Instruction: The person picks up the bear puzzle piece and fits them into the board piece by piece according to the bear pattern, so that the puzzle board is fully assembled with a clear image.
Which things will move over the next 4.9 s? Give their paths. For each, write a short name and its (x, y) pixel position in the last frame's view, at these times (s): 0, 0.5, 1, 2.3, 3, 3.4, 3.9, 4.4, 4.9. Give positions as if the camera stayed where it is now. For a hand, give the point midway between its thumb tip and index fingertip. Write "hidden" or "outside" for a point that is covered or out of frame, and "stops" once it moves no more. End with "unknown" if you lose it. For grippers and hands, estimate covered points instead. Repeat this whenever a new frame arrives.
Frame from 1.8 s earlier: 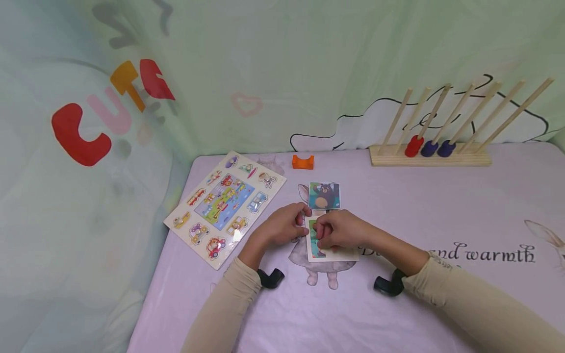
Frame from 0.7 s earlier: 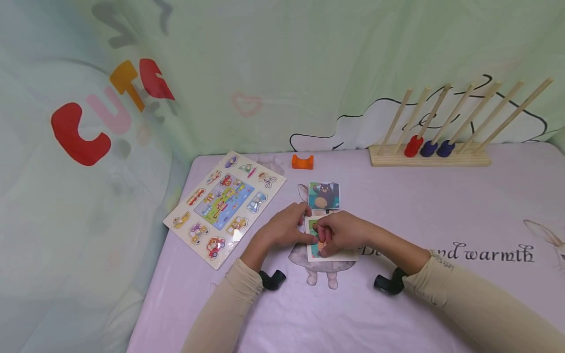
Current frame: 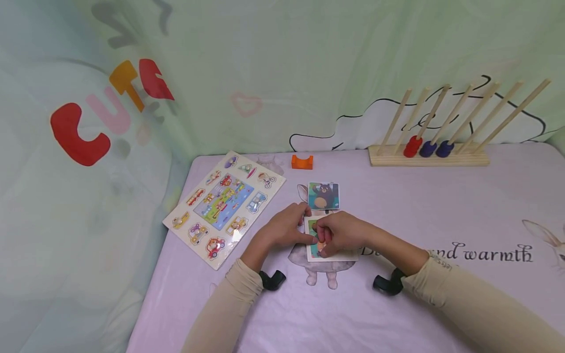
orange-brown bear belly puzzle piece: hidden hidden hidden (417, 271) (417, 271) (406, 254) (406, 254) (404, 249) (400, 248)
right hand: (334, 248) (334, 244) (332, 242) (377, 233) (422, 259) (419, 253) (422, 254) (421, 251) (417, 244)

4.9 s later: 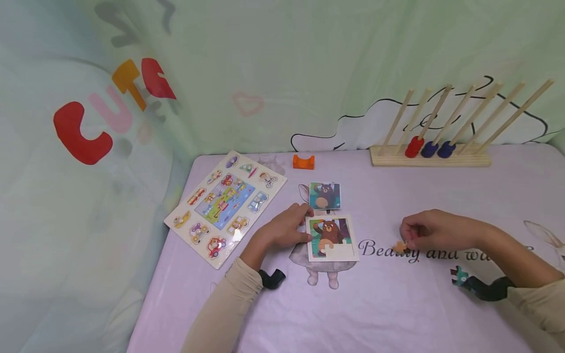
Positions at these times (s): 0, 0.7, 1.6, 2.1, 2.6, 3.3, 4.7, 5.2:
orange-brown bear belly puzzle piece: (402, 248) (376, 248) (347, 250) (330, 248) stops
right hand: (418, 244) (393, 243) (365, 244) (351, 245) (348, 246) (350, 242) stops

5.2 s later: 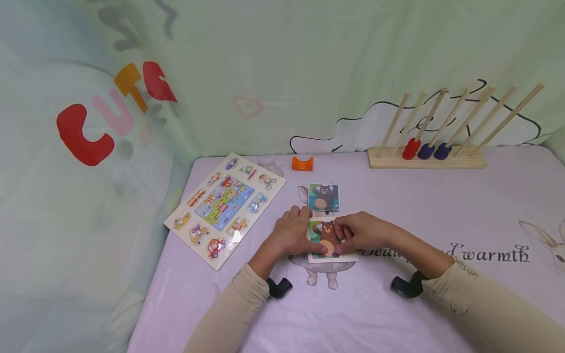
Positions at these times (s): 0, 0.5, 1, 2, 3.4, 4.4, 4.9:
teal and dark brown corner puzzle piece: hidden hidden hidden (458, 277) (456, 275) (439, 261) (438, 257)
right hand: (351, 244) (350, 245) (350, 245) (421, 254) (445, 258) (443, 249) (446, 254)

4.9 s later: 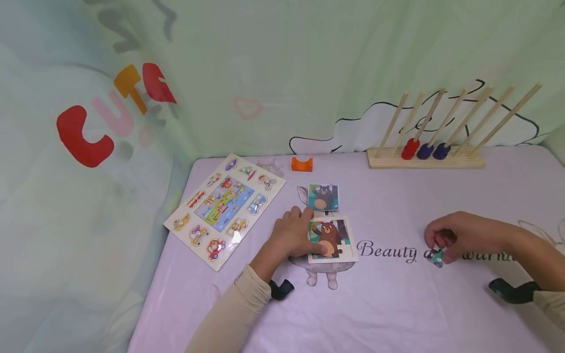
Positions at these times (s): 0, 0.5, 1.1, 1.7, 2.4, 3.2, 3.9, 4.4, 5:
teal and dark brown corner puzzle piece: (437, 257) (428, 250) (408, 241) (381, 244) (358, 244) (352, 249) (346, 249) stops
right hand: (446, 253) (437, 251) (422, 247) (394, 242) (366, 238) (360, 242) stops

